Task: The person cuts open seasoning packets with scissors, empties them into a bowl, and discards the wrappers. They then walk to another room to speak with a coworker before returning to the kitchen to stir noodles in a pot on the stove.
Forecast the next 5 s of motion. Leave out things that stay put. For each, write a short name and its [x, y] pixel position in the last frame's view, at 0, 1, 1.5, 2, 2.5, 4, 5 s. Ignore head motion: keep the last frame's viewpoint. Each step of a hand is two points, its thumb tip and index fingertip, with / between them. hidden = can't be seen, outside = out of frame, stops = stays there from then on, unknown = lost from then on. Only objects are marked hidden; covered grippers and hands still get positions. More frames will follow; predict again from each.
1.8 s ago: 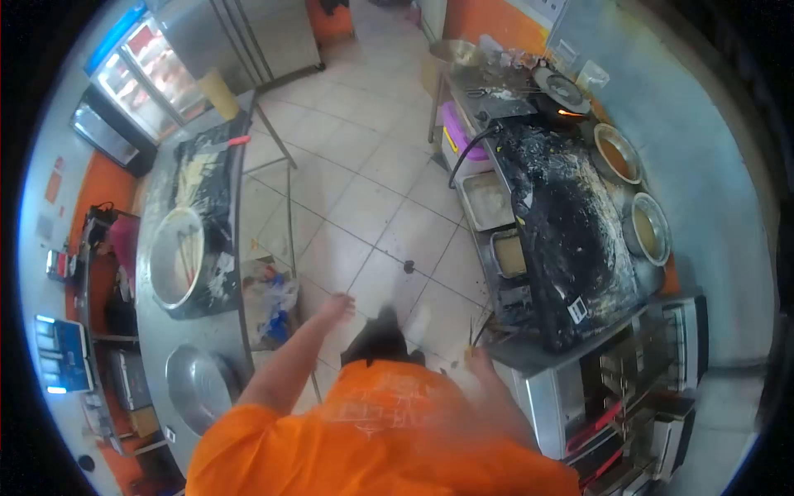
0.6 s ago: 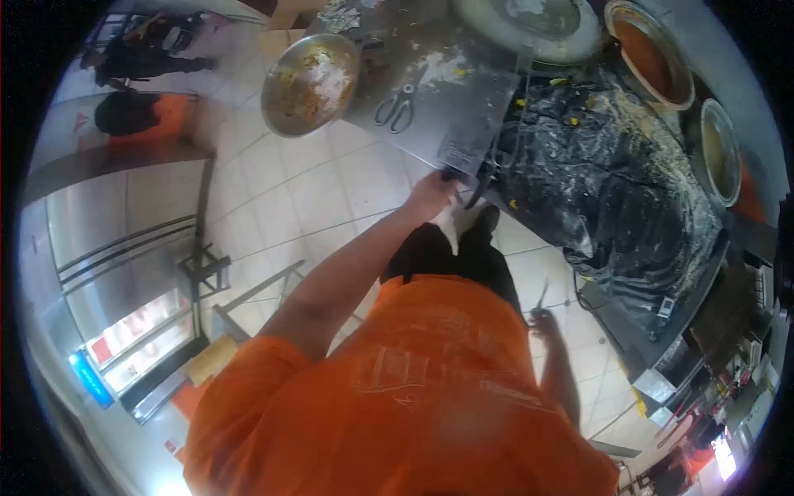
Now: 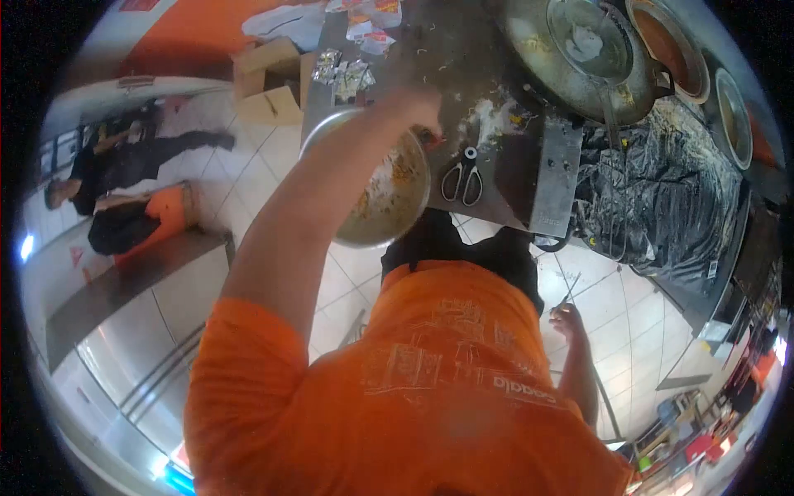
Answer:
yellow-handled scissors: [567, 301] [498, 299] [470, 203] [373, 106] [369, 110] [348, 221] [340, 199]
clear sauce and oil packet: [428, 135] [426, 111] [414, 105] [327, 133] [327, 125] [319, 179] [328, 176]
left hand: [434, 125]/[422, 112] [427, 109]/[424, 94] [413, 108]/[408, 87] [314, 135]/[321, 111] [313, 122]/[320, 105] [320, 175]/[330, 150] [329, 177]/[331, 155]
right hand: [554, 307]/[556, 302] [486, 302]/[492, 300] [450, 200]/[469, 182] [348, 126]/[364, 106] [350, 132]/[362, 113] [333, 248]/[344, 226] [329, 219]/[353, 204]

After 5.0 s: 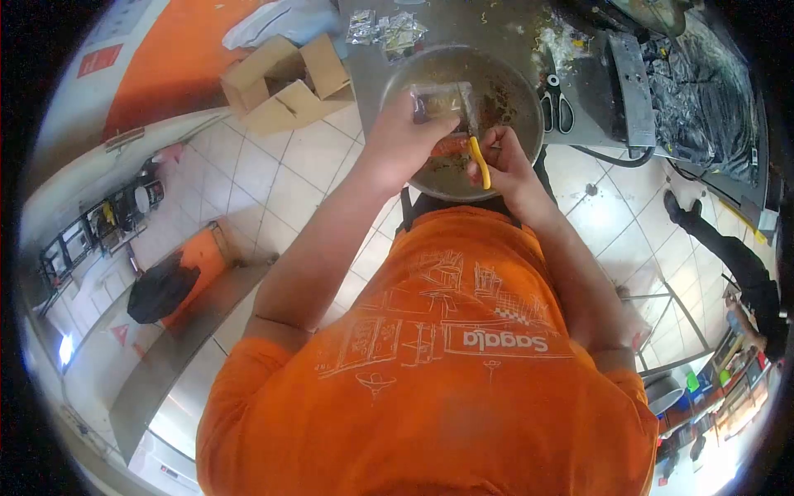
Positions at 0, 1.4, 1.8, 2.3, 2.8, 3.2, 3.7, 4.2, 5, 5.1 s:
yellow-handled scissors: [473, 139] [483, 152] [470, 152] [461, 147] [458, 152] [452, 150] [451, 148] [474, 175] [570, 179] [573, 171]
clear sauce and oil packet: [443, 118] [452, 104] [459, 98] [461, 106] [457, 103] [442, 98] [439, 99] [436, 103] outside hidden
left hand: [451, 116]/[436, 96] [448, 83]/[438, 78] [452, 78]/[447, 76] [450, 82]/[445, 80] [447, 82]/[441, 79] [431, 83]/[429, 81] [429, 81]/[426, 80] [429, 84]/[423, 82] outside outside
right hand: [469, 163]/[485, 143] [483, 170]/[506, 152] [473, 175]/[482, 170] [461, 168]/[471, 168] [461, 175]/[470, 174] [460, 175]/[466, 174] [455, 170]/[462, 168] [479, 191]/[486, 190] [566, 194]/[555, 198] [568, 189]/[558, 191]

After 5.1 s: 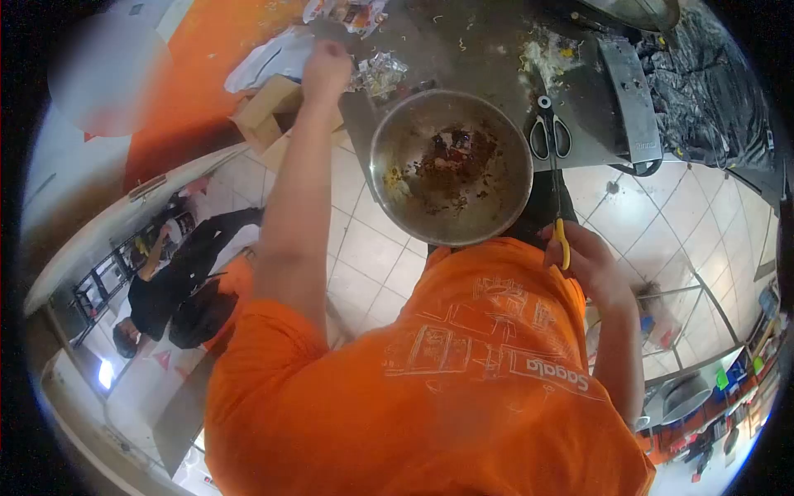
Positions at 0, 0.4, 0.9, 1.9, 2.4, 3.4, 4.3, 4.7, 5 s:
yellow-handled scissors: [558, 218] [546, 210] [544, 219] [555, 209] [544, 184] [482, 140] [470, 161] [454, 165] [444, 171]
clear sauce and oil packet: hidden [393, 91] [393, 91] [382, 79] [373, 71] [405, 175] [398, 189] [373, 211] [364, 203]
silver foil seasoning sachet: [382, 73] [382, 73] [369, 48] stops
left hand: [345, 40]/[332, 47] [373, 86]/[365, 89] [374, 68]/[363, 66] [419, 77]/[420, 78] [361, 73]/[359, 57] [395, 196]/[382, 158] [378, 181]/[376, 149] [359, 198]/[363, 171] [349, 184]/[360, 156]
right hand: [550, 241]/[544, 239] [532, 236]/[535, 222] [528, 241]/[531, 231] [541, 229]/[541, 221] [520, 210]/[526, 175] [442, 162]/[450, 137] [435, 178]/[443, 160] [422, 189]/[430, 165] [414, 198]/[424, 167]

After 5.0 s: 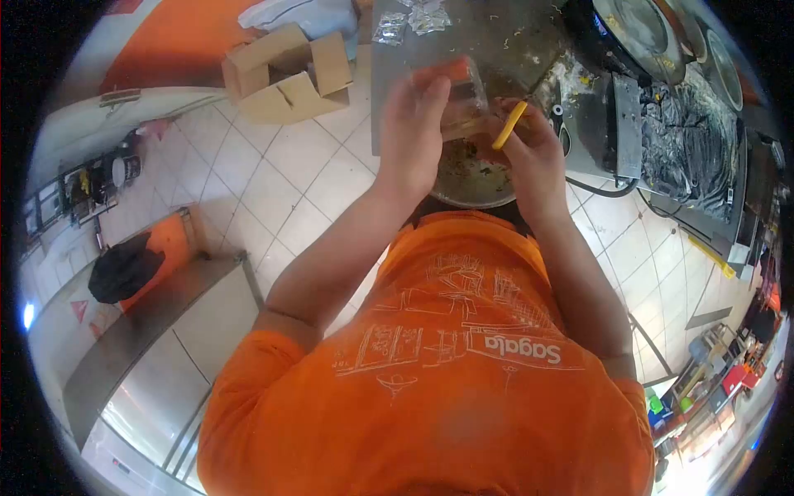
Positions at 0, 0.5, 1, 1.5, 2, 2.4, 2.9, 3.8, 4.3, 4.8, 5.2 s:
yellow-handled scissors: [522, 105] [487, 178] [489, 163] [488, 170] [489, 164] [483, 157] [481, 146] [483, 136] [484, 128] [486, 122] [497, 122]
clear sauce and oil packet: [453, 99] [465, 101] [466, 106] [457, 108] [469, 113] [464, 116] [459, 110] [460, 104] [464, 106] [466, 103] [474, 108]
left hand: [444, 78]/[455, 64] [456, 81]/[455, 72] [462, 86]/[459, 79] [453, 87]/[443, 79] [463, 93]/[457, 83] [468, 99]/[454, 88] [470, 97]/[453, 82] [466, 85]/[454, 79] [473, 91]/[461, 82] [475, 93]/[463, 80] [483, 95]/[472, 83]
right hand: [492, 117]/[496, 101] [479, 205]/[470, 176] [483, 194]/[472, 168] [484, 195]/[466, 179] [480, 188]/[467, 167] [480, 173]/[490, 159] [484, 156]/[485, 157] [483, 144]/[484, 139] [481, 140]/[480, 131] [489, 130]/[487, 129] [496, 128]/[490, 126]

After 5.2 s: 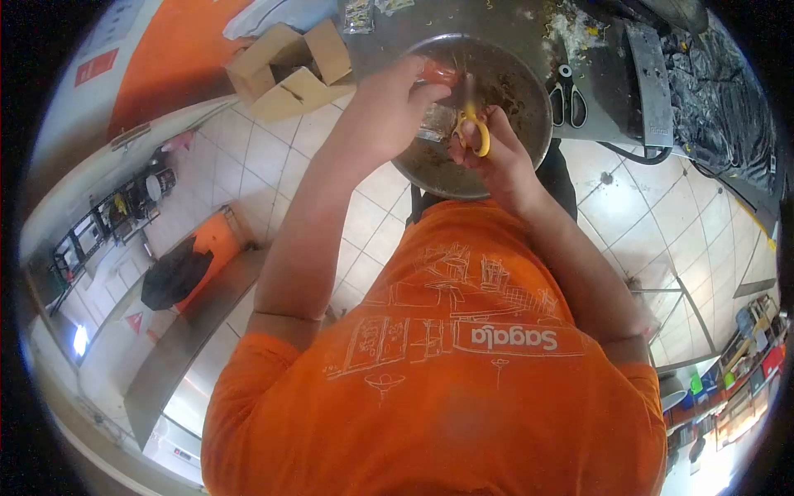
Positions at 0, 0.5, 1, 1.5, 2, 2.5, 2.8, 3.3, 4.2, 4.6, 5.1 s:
yellow-handled scissors: [470, 112] [468, 113] [475, 126] [477, 134] [477, 136] [476, 144] [510, 160] [514, 57] [479, 11] stops
clear sauce and oil packet: [438, 102] [444, 102] [446, 102] [451, 103] [457, 105] [451, 105] [441, 101] [431, 107] [446, 121] [419, 100] outside
left hand: [443, 86]/[432, 72] [443, 72]/[437, 68] [437, 75]/[439, 69] [445, 77]/[448, 76] [448, 85]/[452, 76] [441, 86]/[438, 73] [426, 85]/[427, 75] [409, 100]/[414, 92] [423, 107]/[425, 99] [398, 84]/[399, 74] outside
right hand: [466, 122]/[466, 116] [464, 122]/[466, 123] [471, 126]/[473, 138] [469, 139]/[473, 146] [469, 146]/[477, 140] [468, 161]/[474, 149] [518, 188]/[495, 179] [498, 89]/[521, 63] [546, 48]/[485, 49] [435, 463]/[363, 391] [333, 463]/[281, 390]

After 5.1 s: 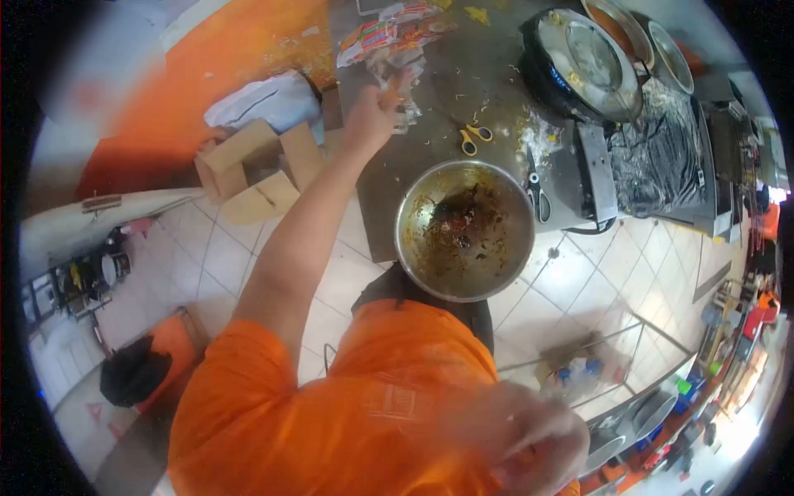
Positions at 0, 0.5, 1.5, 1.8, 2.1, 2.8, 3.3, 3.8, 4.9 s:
bunch of orange and white noodle wrappers: [391, 40] [391, 40] [393, 48] [410, 61] [409, 83] [406, 108] [395, 100] [399, 105] [594, 374]
left hand: [386, 95]/[379, 91] [387, 102]/[376, 90] [361, 60]/[359, 33] [359, 56]/[362, 43] [373, 55]/[386, 39] [430, 72]/[449, 57] [372, 77]/[377, 72] [382, 101]/[390, 106] [589, 383]/[594, 376]
right hand: [532, 489]/[476, 461] [572, 490]/[531, 462] [422, 22]/[403, 7] [448, 59]/[454, 42] [404, 122]/[432, 109] [359, 122]/[397, 100] [365, 122]/[393, 99] [369, 124]/[397, 99] [569, 395]/[595, 399]

